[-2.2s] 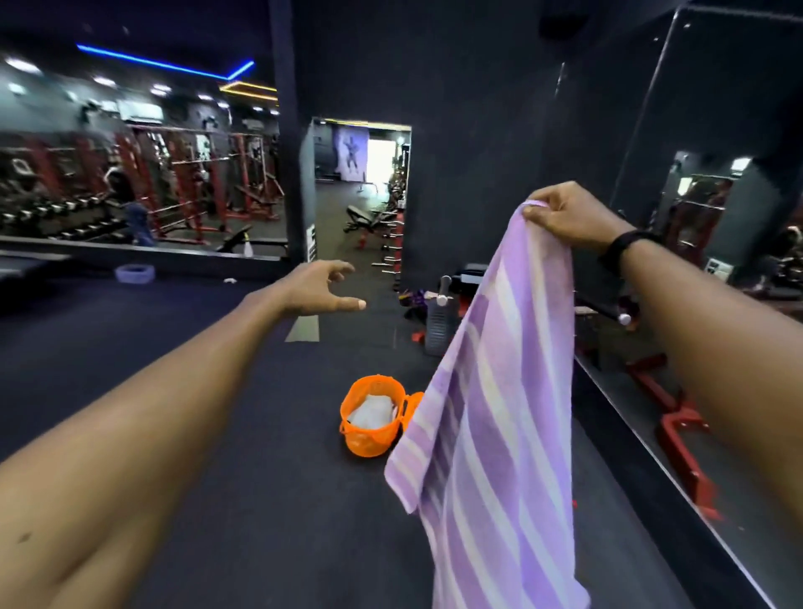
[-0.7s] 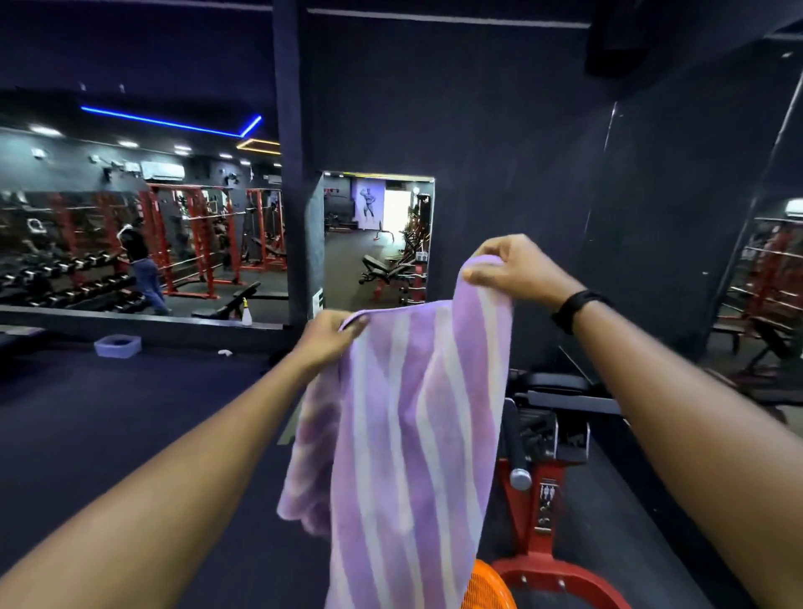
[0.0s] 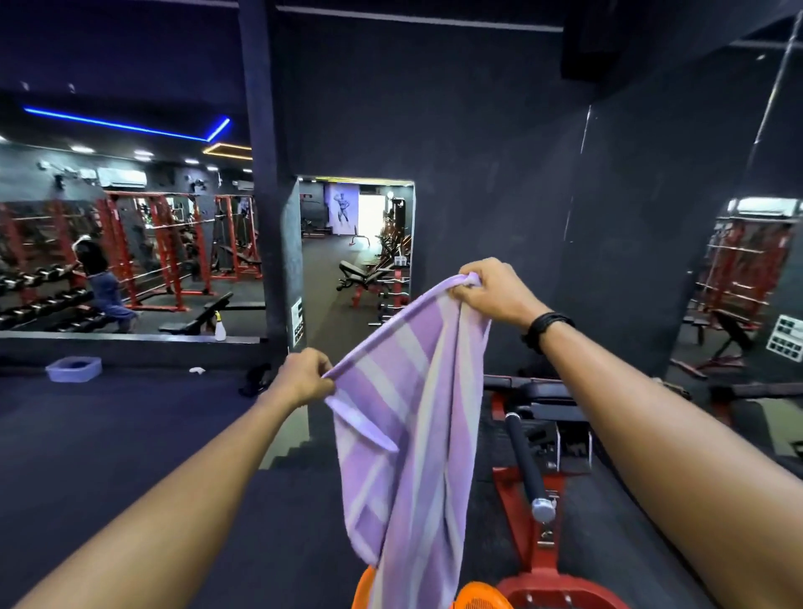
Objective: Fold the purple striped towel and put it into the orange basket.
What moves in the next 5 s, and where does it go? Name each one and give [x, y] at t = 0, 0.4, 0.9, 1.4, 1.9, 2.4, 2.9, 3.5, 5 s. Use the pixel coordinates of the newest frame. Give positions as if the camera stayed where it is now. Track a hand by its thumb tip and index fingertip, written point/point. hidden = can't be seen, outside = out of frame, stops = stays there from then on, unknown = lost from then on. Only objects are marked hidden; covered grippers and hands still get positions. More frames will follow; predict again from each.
purple striped towel: [412, 433] [403, 441] [364, 454] [379, 463] [368, 461] [354, 428] [351, 433] [372, 441] [414, 465]
left hand: [323, 390]/[324, 391] [348, 335]/[348, 352] [384, 330]/[382, 325] [412, 358]/[409, 333] [369, 316]/[383, 315] [328, 264]/[337, 262] [248, 288]/[261, 284] [273, 284]/[284, 283] [348, 385]/[354, 382]
right hand: [464, 286]/[476, 296] [449, 284]/[457, 284] [386, 335]/[389, 341] [395, 323]/[384, 350] [382, 342]/[388, 334] [425, 457]/[431, 431] [459, 313]/[473, 329] [484, 306]/[496, 305] [481, 392]/[483, 381]

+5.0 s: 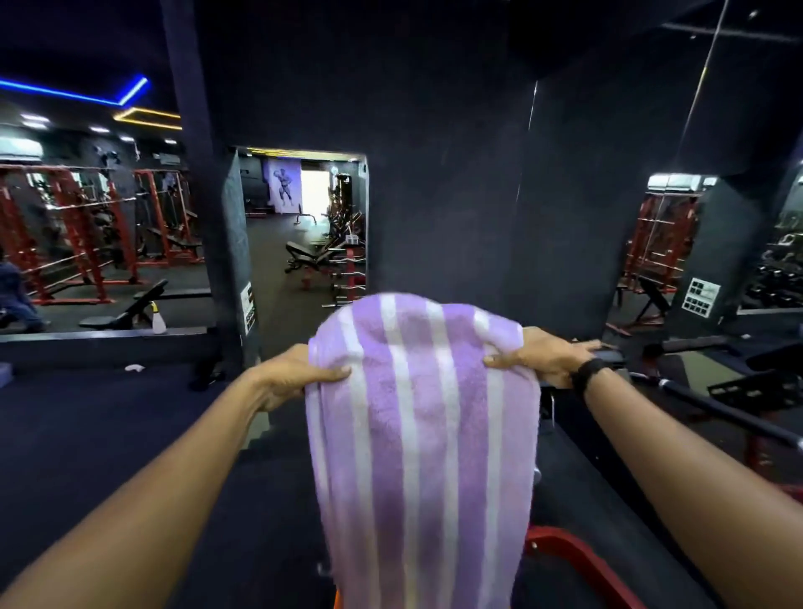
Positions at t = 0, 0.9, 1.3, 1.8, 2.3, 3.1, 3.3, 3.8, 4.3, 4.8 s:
purple striped towel: [423, 452] [398, 446] [387, 465] [392, 456] [387, 420] [381, 417] [390, 437] [401, 436] [405, 428] [388, 463]
left hand: [349, 375]/[346, 370] [318, 297]/[323, 305] [311, 328]/[305, 328] [304, 318]/[302, 314] [297, 292]/[287, 288] [298, 284]/[284, 256] [290, 281]/[274, 269] [290, 302]/[284, 298] [314, 273]/[310, 273] [303, 334]/[306, 340]
right hand: [490, 370]/[479, 358] [498, 289]/[485, 290] [482, 329]/[478, 328] [467, 324]/[470, 325] [473, 297]/[474, 292] [488, 281]/[491, 256] [495, 302]/[493, 274] [499, 291]/[503, 288] [507, 286]/[515, 284] [479, 330]/[471, 335]

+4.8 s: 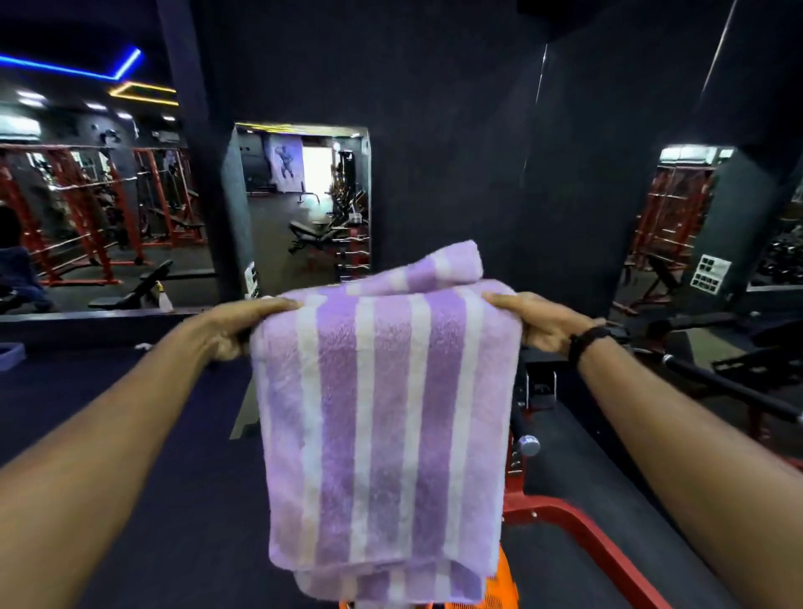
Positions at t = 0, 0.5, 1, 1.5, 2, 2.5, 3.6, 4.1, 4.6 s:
purple striped towel: [386, 433] [377, 381] [383, 354] [389, 340] [395, 404] [404, 384] [393, 329] [422, 344] [495, 370]
left hand: [301, 308]/[304, 314] [296, 299]/[292, 298] [297, 280]/[290, 275] [296, 271]/[291, 261] [330, 294]/[315, 295] [367, 264]/[369, 266] [280, 228]/[268, 221] [302, 307]/[294, 316] [319, 358]/[303, 335]
right hand: [478, 302]/[470, 309] [463, 301]/[467, 306] [482, 282]/[475, 274] [501, 272]/[490, 260] [447, 285]/[486, 277] [399, 268]/[413, 262] [448, 358]/[438, 341] [457, 305]/[458, 301] [475, 333]/[490, 323]

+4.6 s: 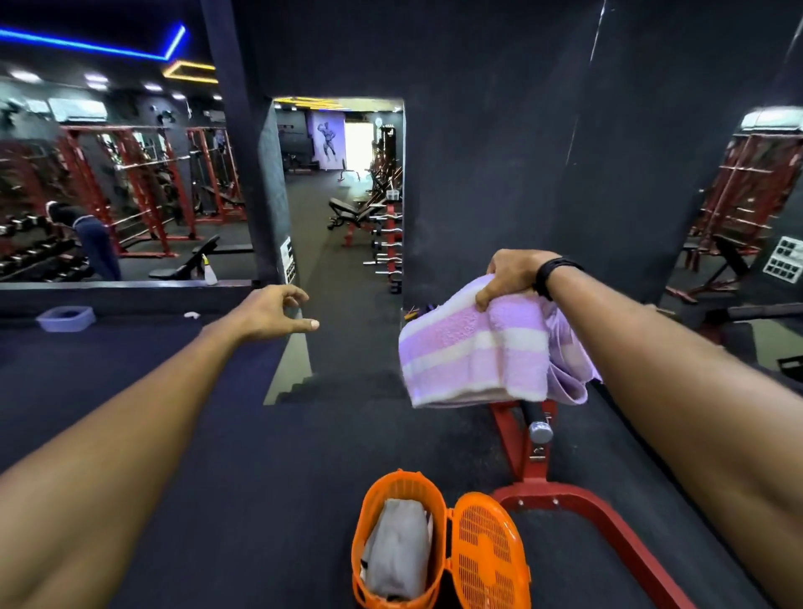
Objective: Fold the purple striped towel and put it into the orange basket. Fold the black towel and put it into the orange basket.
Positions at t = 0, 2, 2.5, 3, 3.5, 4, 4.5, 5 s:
purple striped towel: [489, 349] [396, 530] [397, 533] [383, 468] [383, 468] hidden hidden hidden
left hand: [319, 329]/[306, 305] [386, 543]/[401, 504] [381, 543]/[399, 502] [369, 421]/[370, 400] [295, 285]/[286, 268] [114, 248]/[68, 221] unknown

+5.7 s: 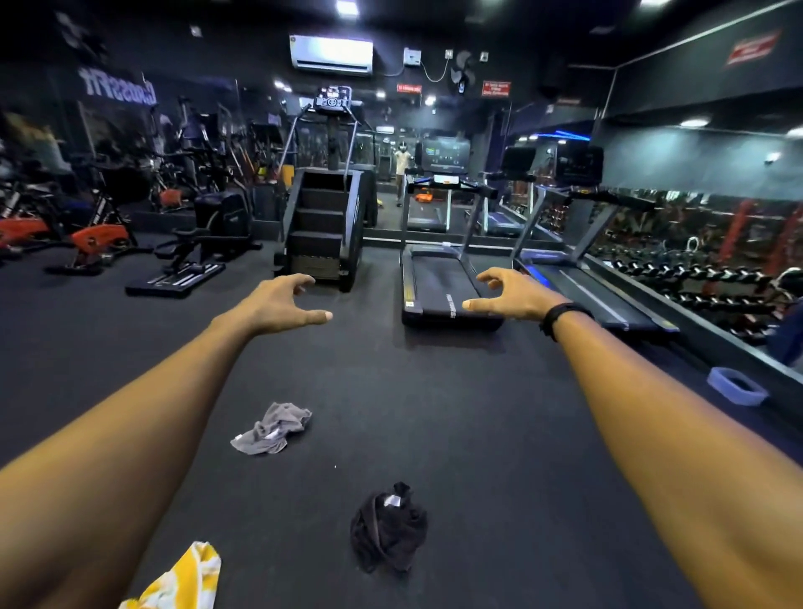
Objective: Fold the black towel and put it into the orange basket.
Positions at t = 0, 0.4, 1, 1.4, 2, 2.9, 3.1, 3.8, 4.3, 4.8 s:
black towel: [389, 529] [389, 529] [389, 529] [389, 529] [389, 529] [422, 372] [446, 319] [533, 273] [585, 326] outside
left hand: [333, 316]/[312, 281] [366, 283]/[350, 262] [364, 356]/[357, 348] [370, 430]/[363, 424] [370, 520]/[363, 510] [417, 315]/[411, 304] [435, 265]/[429, 253] [501, 198]/[504, 181] [590, 230]/[613, 214] outside
right hand: [461, 308]/[477, 282] [448, 277]/[458, 262] [410, 358]/[422, 351] [399, 445]/[408, 439] [390, 572]/[395, 554] [449, 313]/[449, 317] [473, 252]/[473, 256] [587, 169]/[588, 175] [741, 222]/[752, 230] unknown

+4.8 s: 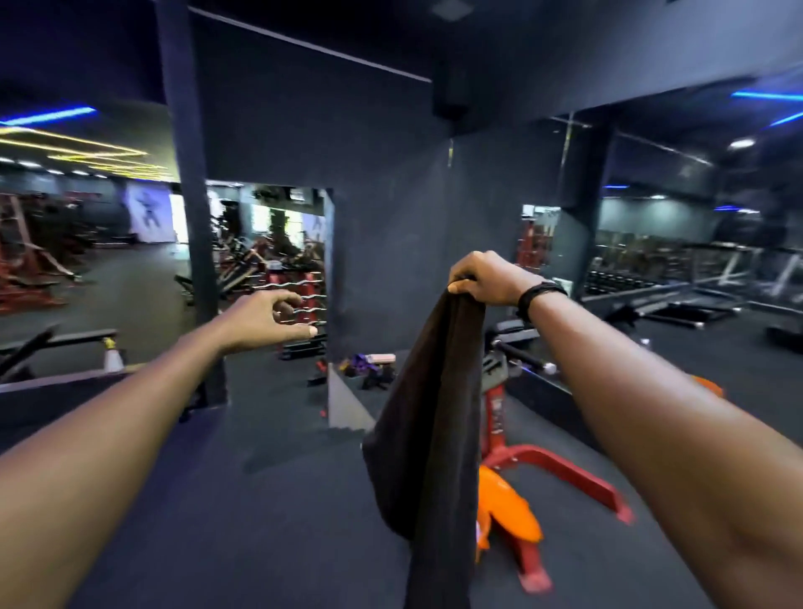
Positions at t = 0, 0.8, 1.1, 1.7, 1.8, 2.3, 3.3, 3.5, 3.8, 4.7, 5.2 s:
black towel: [437, 439] [654, 414] [606, 357] [536, 311] [532, 301] [526, 303] [501, 302] [501, 304] [501, 300] [495, 295] [502, 305]
left hand: [315, 336]/[303, 307] [524, 321]/[511, 308] [527, 297]/[520, 290] [518, 302]/[513, 301] [507, 287]/[506, 288] [503, 278]/[496, 280] [496, 265]/[489, 266] [495, 268]/[487, 268] [477, 256]/[477, 255] [460, 247]/[461, 244] [458, 269]/[452, 270]
right hand: [451, 291]/[454, 296] [637, 310]/[639, 315] [589, 285]/[590, 289] [538, 251]/[538, 255] [534, 251]/[533, 252] [500, 256]/[508, 256] [486, 262]/[490, 262] [484, 260]/[484, 264] [487, 248]/[488, 256] [501, 272]/[511, 271] [503, 264]/[505, 261]

